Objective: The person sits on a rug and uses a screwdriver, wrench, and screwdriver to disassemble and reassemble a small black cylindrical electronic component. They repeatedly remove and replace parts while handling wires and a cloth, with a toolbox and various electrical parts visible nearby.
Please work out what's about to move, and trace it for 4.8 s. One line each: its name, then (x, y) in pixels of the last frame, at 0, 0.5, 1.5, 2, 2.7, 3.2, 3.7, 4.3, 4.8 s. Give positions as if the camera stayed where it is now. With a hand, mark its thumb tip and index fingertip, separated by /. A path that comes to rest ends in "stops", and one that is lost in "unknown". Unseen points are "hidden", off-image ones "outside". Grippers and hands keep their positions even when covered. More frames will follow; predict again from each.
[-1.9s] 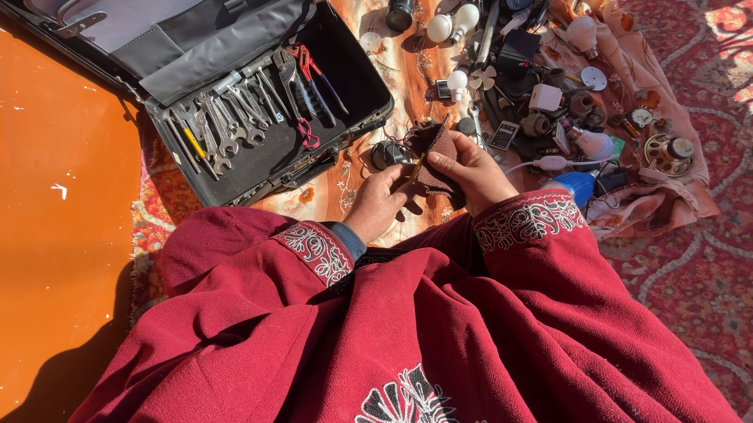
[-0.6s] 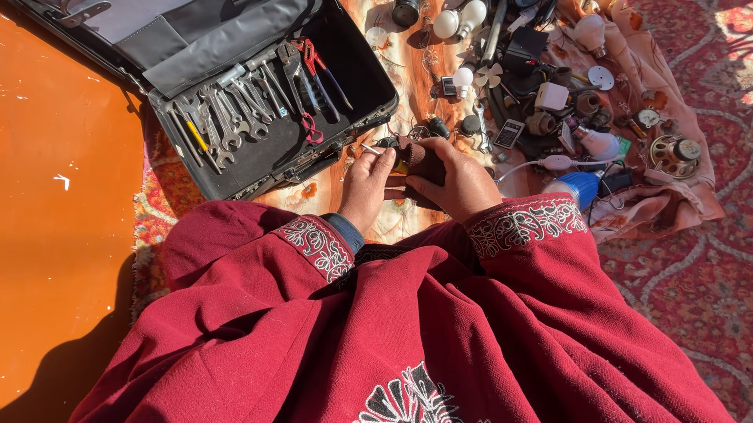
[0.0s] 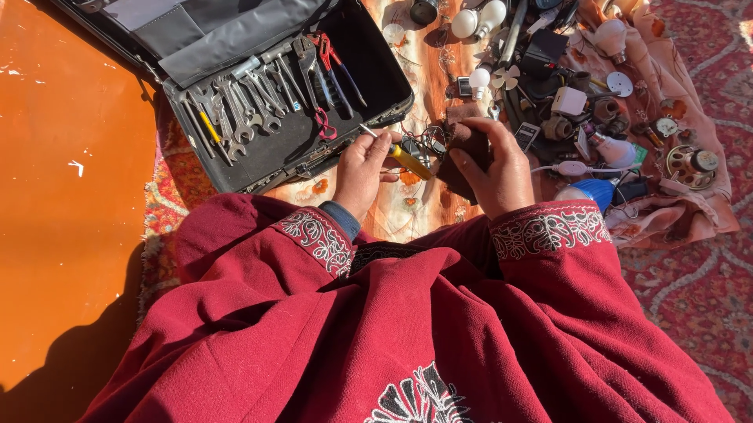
yellow-handled screwdriver: (398, 153) (401, 153) (398, 154) (384, 148) (390, 147) (395, 129) (409, 145) (425, 164) (420, 174)
brown cloth: (464, 159) (434, 181) (428, 185) (444, 201) (425, 197) (427, 207) (437, 172) (526, 133) (449, 173)
left hand: (385, 134)/(395, 137) (394, 140)/(400, 136) (398, 140)/(400, 139) (367, 124)/(373, 115) (382, 129)/(388, 122) (404, 140)/(404, 128) (403, 182)/(419, 167) (429, 186)/(424, 169) (431, 187)/(432, 192)
right hand: (450, 153)/(465, 119) (423, 185)/(425, 156) (413, 190)/(416, 158) (431, 200)/(430, 177) (406, 194)/(412, 164) (404, 204)/(409, 181) (427, 162)/(441, 149) (528, 113)/(534, 113) (441, 155)/(445, 146)

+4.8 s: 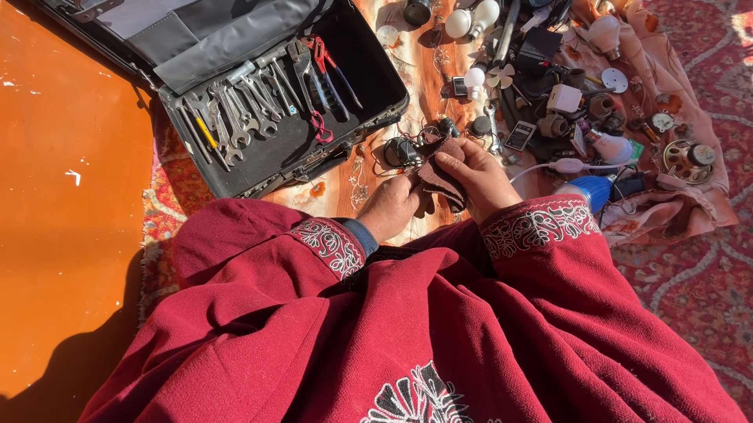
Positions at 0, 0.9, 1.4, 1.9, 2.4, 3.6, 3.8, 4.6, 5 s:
yellow-handled screwdriver: (415, 176) (431, 176) (440, 176) (388, 162) (295, 129) (225, 116) (221, 113) stops
brown cloth: (444, 174) (443, 173) (491, 139) (412, 222) stops
left hand: (426, 189)/(428, 194) (433, 191)/(436, 186) (435, 197)/(438, 187) (400, 175)/(394, 159) (310, 143)/(305, 134) (240, 133)/(226, 125) (242, 135)/(230, 125) (416, 200)/(424, 197) (406, 194)/(413, 192)
right hand: (436, 157)/(439, 148) (434, 157)/(438, 145) (489, 122)/(496, 118) (413, 194)/(411, 180) (316, 169)/(320, 156) (248, 130)/(243, 124) (275, 120)/(270, 121) (513, 141)/(512, 142) (477, 148)/(490, 153)

